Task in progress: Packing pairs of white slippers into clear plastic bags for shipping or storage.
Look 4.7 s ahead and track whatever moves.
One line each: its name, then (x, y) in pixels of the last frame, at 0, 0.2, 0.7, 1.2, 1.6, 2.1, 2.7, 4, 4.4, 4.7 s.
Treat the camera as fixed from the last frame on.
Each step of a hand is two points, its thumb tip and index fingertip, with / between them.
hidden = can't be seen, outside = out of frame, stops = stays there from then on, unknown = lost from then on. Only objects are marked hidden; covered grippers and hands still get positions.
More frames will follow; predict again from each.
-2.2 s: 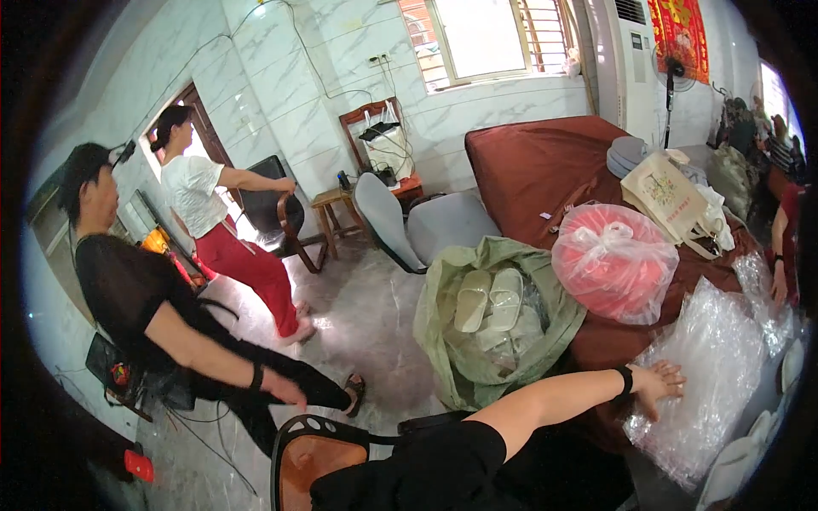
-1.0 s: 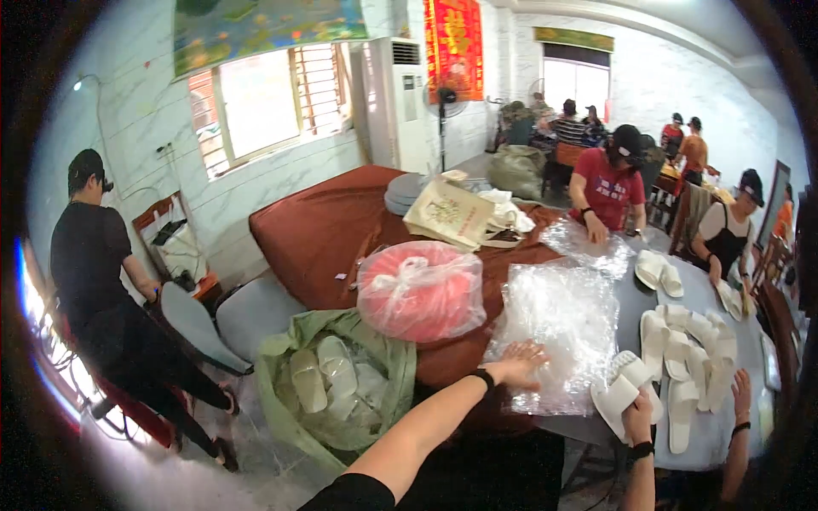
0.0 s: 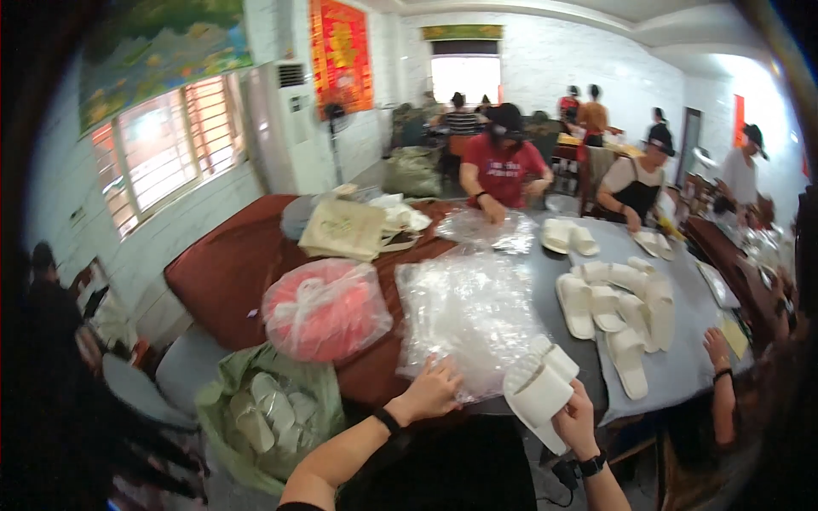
pair of white slippers: (542, 390) (554, 400) (544, 394) (532, 407) (535, 405) (542, 408) (534, 411) (516, 413) (515, 424) (516, 421)
clear plastic bag: (467, 322) (467, 322) (472, 315) (476, 319) (479, 324) (482, 320) (485, 318) (477, 315) stops
left hand: (464, 404)/(469, 376) (477, 394)/(478, 381) (473, 370)/(470, 368) (474, 371)/(474, 365) (467, 391)/(474, 372) (469, 394)/(475, 365) (462, 380)/(465, 375) (461, 362)/(458, 358) (472, 368)/(470, 363) (465, 359)/(461, 360)
right hand: (561, 405)/(555, 388) (561, 405)/(557, 392) (554, 405)/(551, 387) (547, 421)/(544, 402) (552, 419)/(549, 400) (548, 427)/(543, 412) (538, 430)/(537, 423) (531, 436)/(527, 428) (522, 447)/(525, 442) (529, 443)/(526, 437)

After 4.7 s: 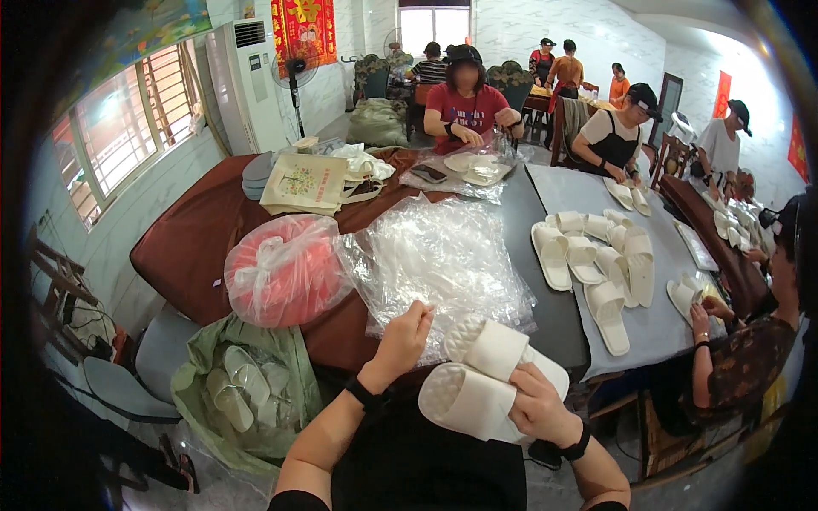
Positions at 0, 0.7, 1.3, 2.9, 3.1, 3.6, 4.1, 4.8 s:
pair of white slippers: (491, 381) (491, 355) (467, 290) (459, 298) (463, 294) (456, 292) (447, 299) (445, 317)
clear plastic bag: (437, 275) (451, 291) (463, 306) (463, 321) (465, 316) (456, 304) (450, 302) (449, 322)
left hand: (429, 316)/(426, 317) (463, 351)/(465, 334) (484, 382)/(481, 373) (417, 360)/(421, 363) (405, 344)/(409, 351) (403, 340)/(399, 336) (400, 344)/(400, 328) (429, 345)/(445, 338)
right hand: (507, 403)/(503, 397) (490, 362)/(489, 361) (460, 306)/(467, 295) (533, 344)/(531, 312) (545, 336)/(531, 300) (534, 338)/(529, 300) (514, 330)/(512, 334) (502, 366)/(496, 334)

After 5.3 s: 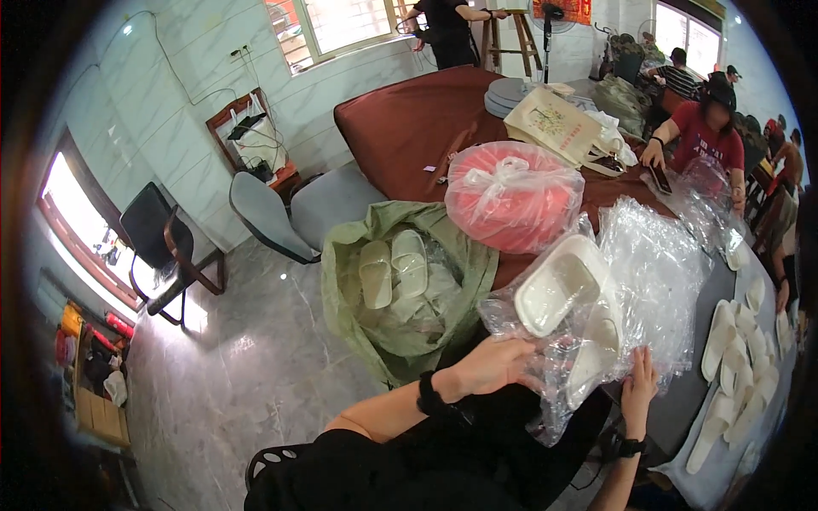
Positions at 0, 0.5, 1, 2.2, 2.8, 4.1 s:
pair of white slippers: (573, 307) (389, 251) (408, 265) (407, 270) (417, 266) (393, 266)
clear plastic bag: (560, 326) (387, 267) (406, 277) (406, 281) (417, 275) (387, 273)
left hand: (534, 343)/(557, 324) (366, 300)/(377, 264) (392, 297)/(405, 277) (392, 288)/(368, 268) (407, 262)/(400, 241) (343, 344)/(344, 313)
right hand: (630, 385)/(642, 348) (640, 371)/(648, 337) (611, 370)/(610, 339) (623, 369)/(623, 346) (623, 371)/(626, 349) (618, 354)/(620, 336)

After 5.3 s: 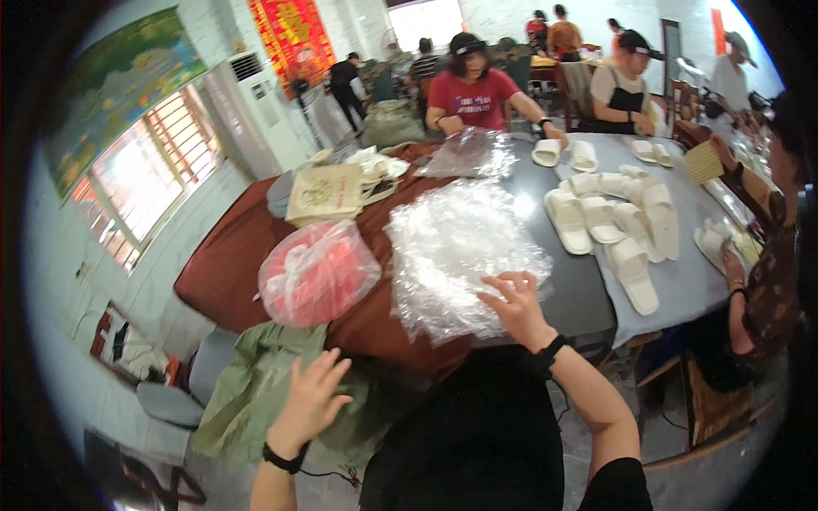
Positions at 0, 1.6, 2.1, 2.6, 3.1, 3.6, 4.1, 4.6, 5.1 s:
pair of white slippers: (660, 220) (652, 207) (646, 204) (604, 261) (617, 264) (609, 263) (608, 246) (503, 334) (518, 334)
left hand: (349, 402)/(346, 363) (450, 324)/(451, 294) (452, 325)/(453, 294) (457, 321)/(458, 290) (461, 319)/(461, 289) (461, 319)/(460, 289) (453, 309)/(454, 287) (447, 289)/(451, 282) (460, 304)/(463, 286)
right hand: (498, 303)/(480, 296) (652, 250)/(673, 223) (657, 237)/(645, 236) (618, 261)/(618, 258) (634, 291)/(636, 267) (604, 281)/(604, 277) (605, 261)/(610, 249) (535, 362)/(520, 338) (515, 345)/(523, 336)

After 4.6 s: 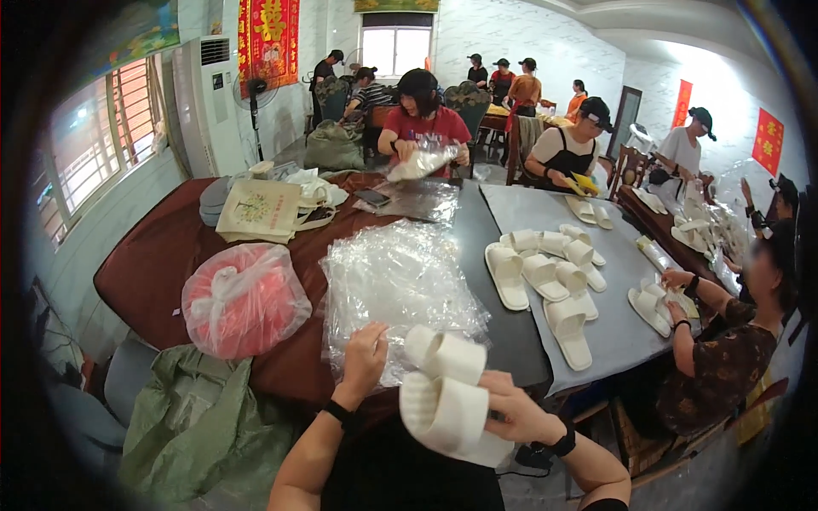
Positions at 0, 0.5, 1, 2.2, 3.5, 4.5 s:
pair of white slippers: (450, 393) (459, 389) (443, 358) (434, 326) (447, 335) (437, 332)
clear plastic bag: (399, 296) (400, 299) (413, 316) (436, 347) (446, 346) (435, 334)
left hand: (383, 337)/(386, 329) (396, 354)/(400, 336) (432, 375)/(436, 353) (421, 403)/(423, 374) (407, 397)/(410, 390) (413, 389)/(422, 357)
right hand: (477, 418)/(464, 395) (452, 398)/(459, 390) (438, 367)/(440, 356) (483, 410)/(479, 388) (510, 390)/(507, 384) (497, 349)/(499, 349)

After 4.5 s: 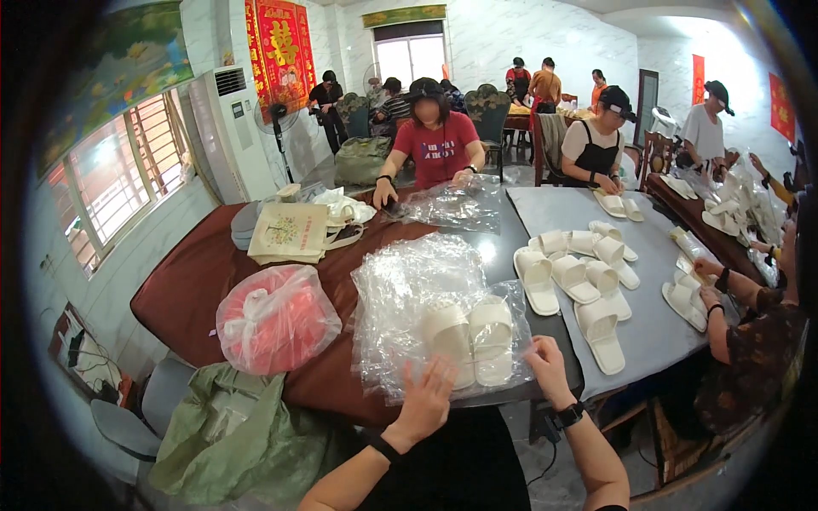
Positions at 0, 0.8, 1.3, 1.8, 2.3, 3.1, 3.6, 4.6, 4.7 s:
pair of white slippers: (468, 340) (424, 314) (355, 366) (237, 398) (197, 424) (205, 422) (201, 419) (259, 415) (265, 414)
clear plastic bag: (465, 342) (423, 324) (337, 360) (211, 390) (181, 419) (192, 414) (190, 414) (264, 424) (271, 424)
left hand: (444, 398)/(451, 366) (399, 362)/(398, 341) (306, 388)/(315, 375) (198, 444)/(199, 425) (184, 458)/(174, 440) (184, 452)/(182, 437) (184, 452)/(179, 435) (280, 459)/(273, 433) (292, 460)/(288, 434)
right hand: (528, 355)/(530, 354) (459, 392)/(454, 366) (464, 385)/(464, 355) (485, 373)/(486, 347) (482, 375)/(482, 345) (353, 425)/(327, 397) (292, 462)/(254, 431) (321, 501)/(311, 499) (319, 500)/(311, 498)

